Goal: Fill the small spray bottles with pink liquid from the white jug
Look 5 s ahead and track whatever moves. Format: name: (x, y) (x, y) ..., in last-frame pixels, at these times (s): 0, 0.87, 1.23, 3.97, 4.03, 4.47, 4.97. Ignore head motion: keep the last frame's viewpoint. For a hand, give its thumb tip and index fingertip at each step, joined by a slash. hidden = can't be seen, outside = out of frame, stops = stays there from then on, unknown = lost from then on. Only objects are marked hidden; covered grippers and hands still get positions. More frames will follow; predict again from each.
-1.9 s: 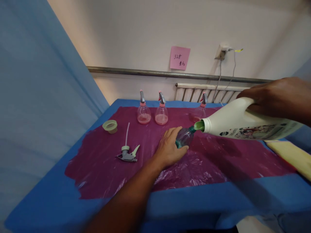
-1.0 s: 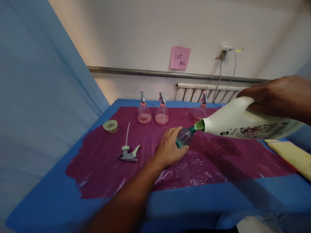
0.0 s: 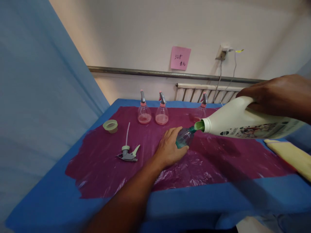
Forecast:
white jug with green spout: (248, 121) (248, 121) (243, 126) (242, 120) stops
gray and green spray head: (127, 155) (127, 155) (127, 155) (171, 103) (195, 91) (235, 78) (191, 110)
right hand: (251, 107)/(240, 104) (251, 106)/(240, 101) (245, 111)/(237, 106) (167, 109)/(167, 96) (181, 101)/(187, 89) (215, 89)/(218, 88) (186, 120)/(188, 115)

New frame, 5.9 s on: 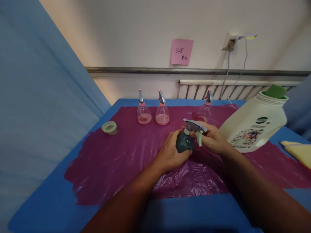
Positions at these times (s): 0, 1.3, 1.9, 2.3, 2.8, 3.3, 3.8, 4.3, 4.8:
gray and green spray head: (194, 127) (188, 128) (188, 128) (188, 128) (188, 125) (188, 125) stops
right hand: (189, 135)/(186, 128) (190, 132)/(191, 114) (186, 134)/(191, 115) (191, 133)/(191, 115) (188, 135)/(191, 117) (191, 133)/(193, 113) (188, 135)/(190, 119) (188, 135)/(189, 117) (188, 137)/(189, 122)

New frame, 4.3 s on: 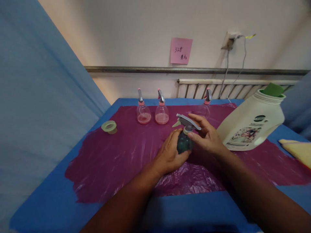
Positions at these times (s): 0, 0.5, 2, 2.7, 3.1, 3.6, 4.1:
teal translucent bottle: (185, 143) (185, 144) (178, 116) stops
gray and green spray head: (188, 122) (188, 123) (183, 98) stops
pink translucent bottle: (204, 111) (204, 111) (204, 111) (203, 115) (195, 131) (185, 142) (184, 142)
gray and pink spray head: (208, 96) (208, 96) (208, 96) (205, 97) (201, 106) (191, 122) (188, 124)
left hand: (188, 151)/(184, 130) (188, 152)/(184, 128) (181, 143)/(184, 140) (180, 142)/(183, 140) (187, 144)/(180, 126) (191, 150)/(184, 134) (191, 152)/(185, 136)
right hand: (187, 134)/(188, 116) (187, 135)/(188, 121) (181, 105)/(184, 98) (202, 104)/(204, 100) (194, 116)/(199, 110) (184, 132)/(190, 123) (185, 135)/(190, 119)

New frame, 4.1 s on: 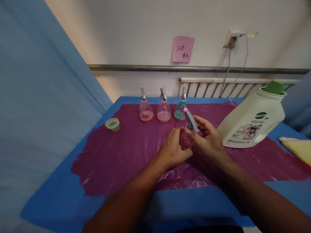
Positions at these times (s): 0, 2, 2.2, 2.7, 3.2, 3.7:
gray and pink spray head: (190, 120) hidden (197, 124) (264, 100) (126, 160) (123, 161)
left hand: (192, 149)/(186, 133) (192, 149)/(187, 130) (192, 149)/(185, 127) (191, 148)/(185, 127) (192, 142)/(189, 126) (193, 145)/(186, 127)

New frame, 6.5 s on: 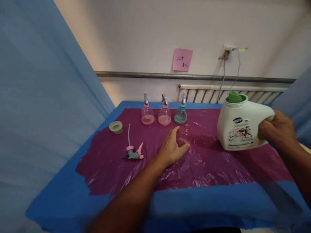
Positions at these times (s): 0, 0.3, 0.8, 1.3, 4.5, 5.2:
white jug with green spout: (243, 125) (240, 129) (240, 131) (241, 128) (251, 123) (251, 122)
right hand: (260, 122)/(256, 119) (254, 118)/(251, 115) (250, 114)/(245, 110) (251, 111)/(246, 107) (253, 104)/(249, 102) (255, 103)/(250, 102)

